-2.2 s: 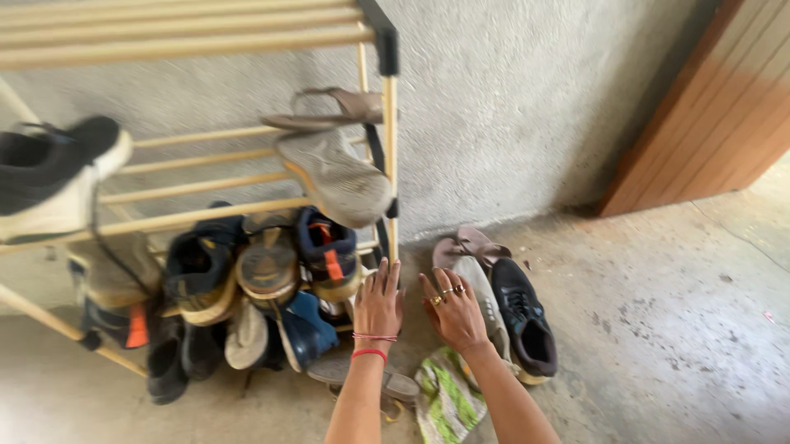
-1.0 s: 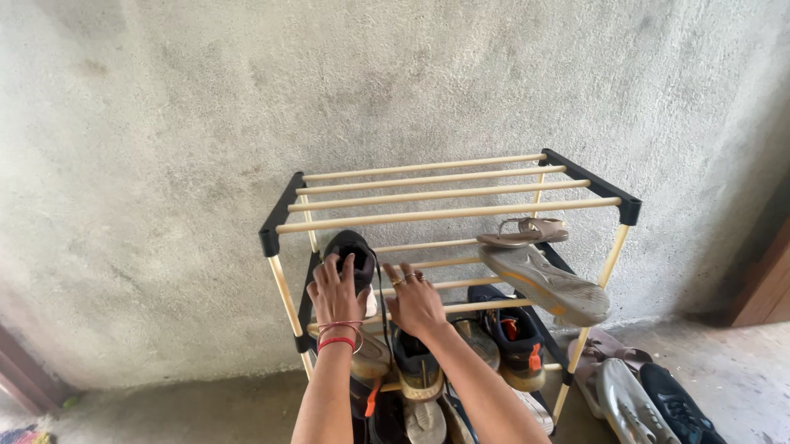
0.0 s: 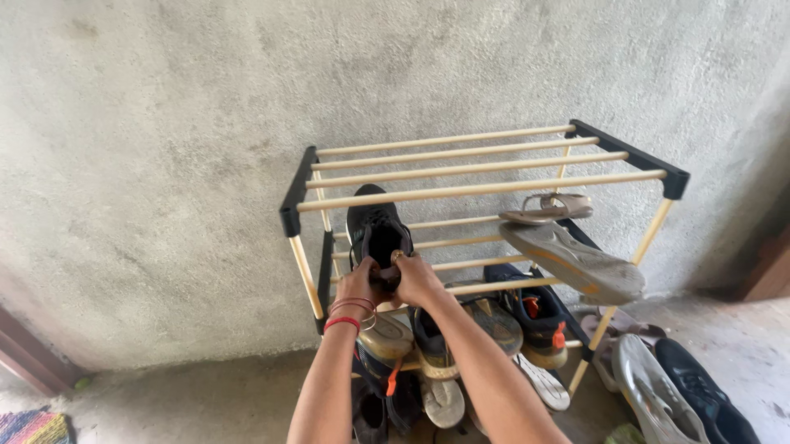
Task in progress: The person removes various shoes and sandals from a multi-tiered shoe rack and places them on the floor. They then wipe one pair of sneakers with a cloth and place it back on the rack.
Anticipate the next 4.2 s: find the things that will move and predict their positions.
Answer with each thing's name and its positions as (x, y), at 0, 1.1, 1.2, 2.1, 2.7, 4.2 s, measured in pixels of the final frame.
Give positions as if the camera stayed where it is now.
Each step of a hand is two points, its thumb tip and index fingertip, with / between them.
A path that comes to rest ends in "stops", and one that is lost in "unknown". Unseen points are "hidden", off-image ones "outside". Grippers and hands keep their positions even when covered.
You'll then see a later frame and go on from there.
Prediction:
black sneaker with white sole: (377, 237) (487, 374) (494, 392) outside outside outside
grey sneaker with orange accents: (570, 259) (570, 259) (570, 259) (570, 259) (570, 259) (548, 252)
left hand: (393, 292)/(375, 269) outside/(519, 431) outside outside outside (537, 281)/(536, 282)
right hand: (392, 304)/(396, 264) outside/(557, 432) outside outside outside (565, 283)/(591, 269)

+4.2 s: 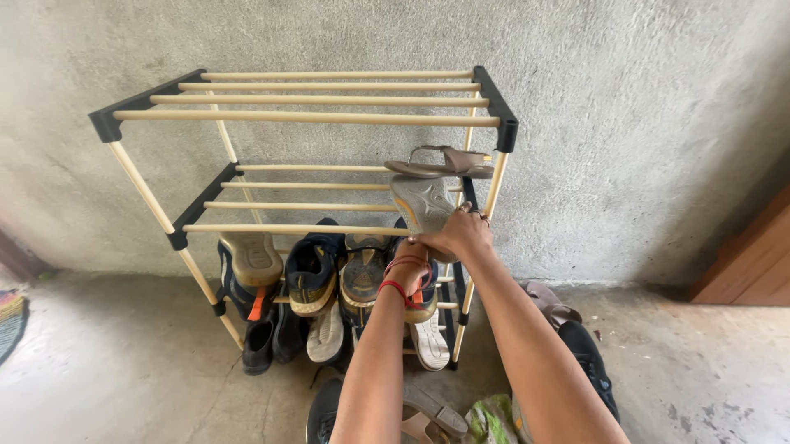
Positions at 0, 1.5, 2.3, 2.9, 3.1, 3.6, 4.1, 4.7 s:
grey sneaker with orange accents: (426, 212) (348, 379) (232, 435) (244, 438) stops
beige strap sandal: (441, 164) (441, 164) (441, 164) (409, 427) (415, 443) (317, 425) outside (187, 443)
left hand: (418, 241)/(423, 244) (342, 419)/(339, 405) outside/(241, 443) outside/(305, 421) outside/(302, 424) (278, 413)/(267, 391) (188, 407)/(178, 391) (284, 386)/(263, 347)
right hand: (411, 241)/(456, 233) outside/(356, 424) outside/(300, 443) outside outside (322, 427)/(335, 413) outside/(191, 433) (330, 365)/(335, 343)

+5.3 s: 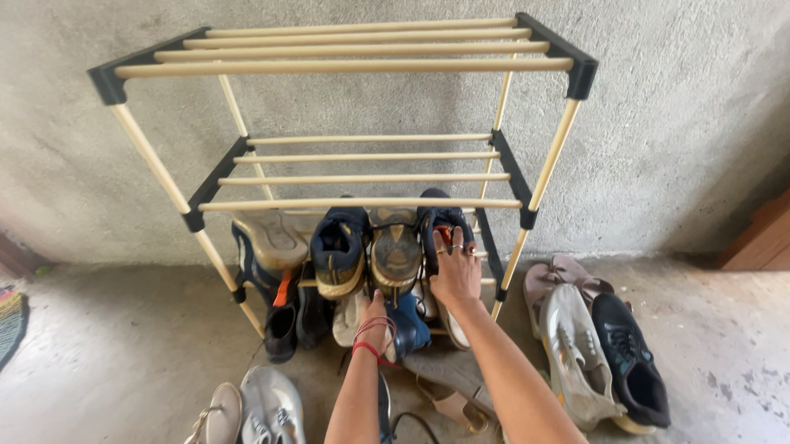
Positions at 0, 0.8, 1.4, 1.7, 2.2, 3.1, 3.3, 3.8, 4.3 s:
navy sneaker with yellow accents: (394, 250) (398, 257) (392, 309) (346, 374) (214, 438) outside outside outside outside
navy sneaker with orange heel tab: (444, 234) (443, 236) (447, 284) (420, 346) (298, 415) (151, 435) (155, 435) outside outside
left hand: (376, 291)/(370, 294) (375, 287)/(382, 290) (413, 330)/(381, 314) (362, 434)/(346, 406) outside outside outside outside (304, 385)/(301, 347)
right hand: (438, 281)/(438, 233) (450, 270)/(439, 257) (454, 354)/(452, 341) (428, 428)/(421, 408) outside outside outside (217, 425)/(218, 395) (372, 365)/(381, 351)

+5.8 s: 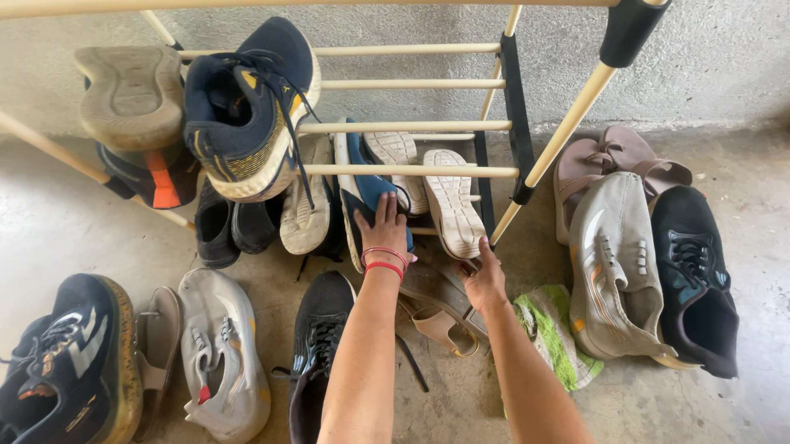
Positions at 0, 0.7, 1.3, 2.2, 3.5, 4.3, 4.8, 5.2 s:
blue sneaker with white sole: (368, 195) (362, 193) (358, 257) (103, 402) outside stops
navy and pink shoe with white sole: (454, 203) (460, 199) (452, 220) (302, 309) (300, 338) stops
navy sneaker with orange heel tab: (136, 121) (136, 121) (136, 121) (136, 121) (136, 121) (136, 121) (136, 121) (157, 118)
navy sneaker with yellow accents: (252, 109) (252, 109) (252, 109) (252, 109) (252, 109) (252, 109) (250, 96) (283, 99)
left hand: (409, 260)/(397, 222) (390, 251)/(390, 250) (376, 324)/(361, 309) outside (57, 336)/(5, 250) (38, 331)/outside (219, 229)/(163, 195) (189, 168)/(175, 187)
right hand: (485, 242)/(478, 245) (480, 231)/(476, 240) (451, 261)/(473, 251) (233, 435)/(270, 396) (125, 301)/(139, 231) (88, 309)/(102, 232) (187, 195)/(181, 110) (243, 177)/(254, 124)

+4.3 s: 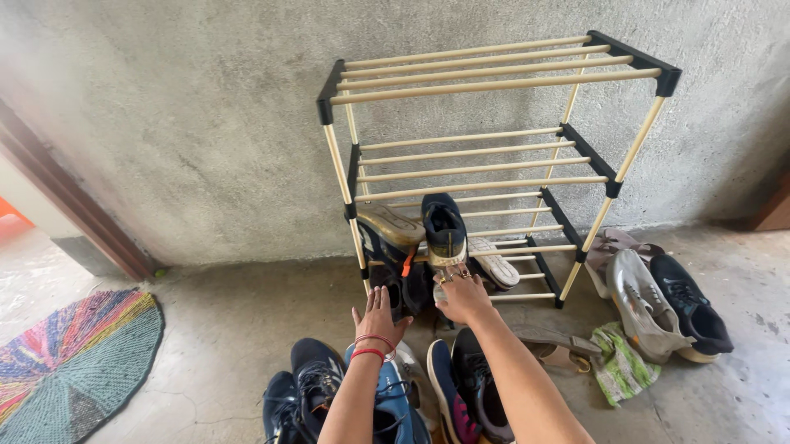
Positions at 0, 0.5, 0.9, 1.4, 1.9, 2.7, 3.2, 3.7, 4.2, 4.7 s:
navy sneaker with orange heel tab: (391, 234) (391, 234) (393, 237) (390, 240) (397, 254) (365, 352) (357, 388) (358, 389) (352, 401) (352, 401)
navy sneaker with yellow accents: (444, 229) (443, 224) (439, 225) (441, 225) (429, 229) (415, 347) (413, 367) stops
left hand: (411, 319)/(381, 284) (427, 289)/(390, 275) (399, 261)/(375, 275) (392, 263)/(392, 275) (396, 269)/(395, 271) (387, 390)/(369, 373) (384, 437)/(355, 408) (419, 417)/(393, 409) (409, 391)/(392, 390) (485, 336)/(466, 304)
right hand: (439, 304)/(437, 275) (448, 263)/(445, 230) (445, 260)/(445, 235) (444, 256)/(442, 238) (457, 274)/(448, 266) (444, 397)/(438, 382) (441, 414)/(431, 400) (439, 427)/(437, 406) (437, 382)/(440, 375) (517, 334)/(520, 325)

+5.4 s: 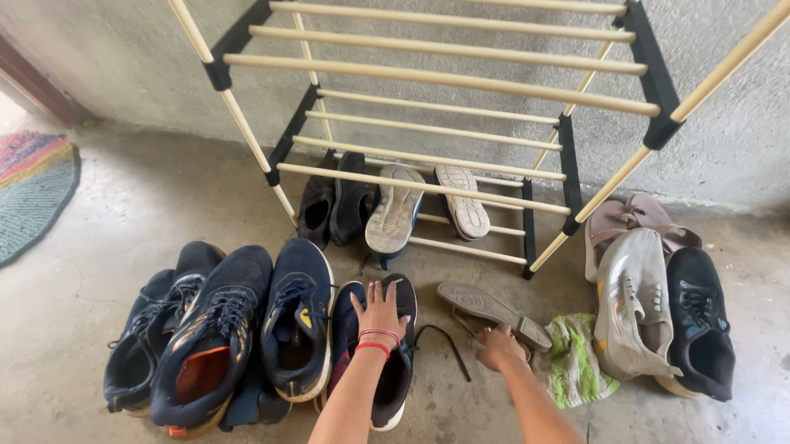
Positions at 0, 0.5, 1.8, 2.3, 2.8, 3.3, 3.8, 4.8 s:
beige strap sandal: (494, 316) (492, 321) (436, 380) stops
blue sneaker with white sole: (394, 211) (394, 211) (394, 211) (394, 211) (380, 208) (391, 203) (439, 275) (492, 371)
left hand: (406, 321)/(390, 282) (408, 317)/(393, 282) (407, 311)/(387, 282) (403, 311)/(387, 288) (402, 312)/(386, 290) (396, 315)/(381, 292) (409, 310)/(401, 274) (440, 347)/(443, 306)
right hand: (482, 356)/(477, 335) (491, 345)/(488, 339) (420, 288)/(427, 285) (417, 257)/(418, 250) (412, 243)/(401, 241) (405, 220)/(420, 218) (431, 296)/(438, 278) (479, 346)/(483, 335)

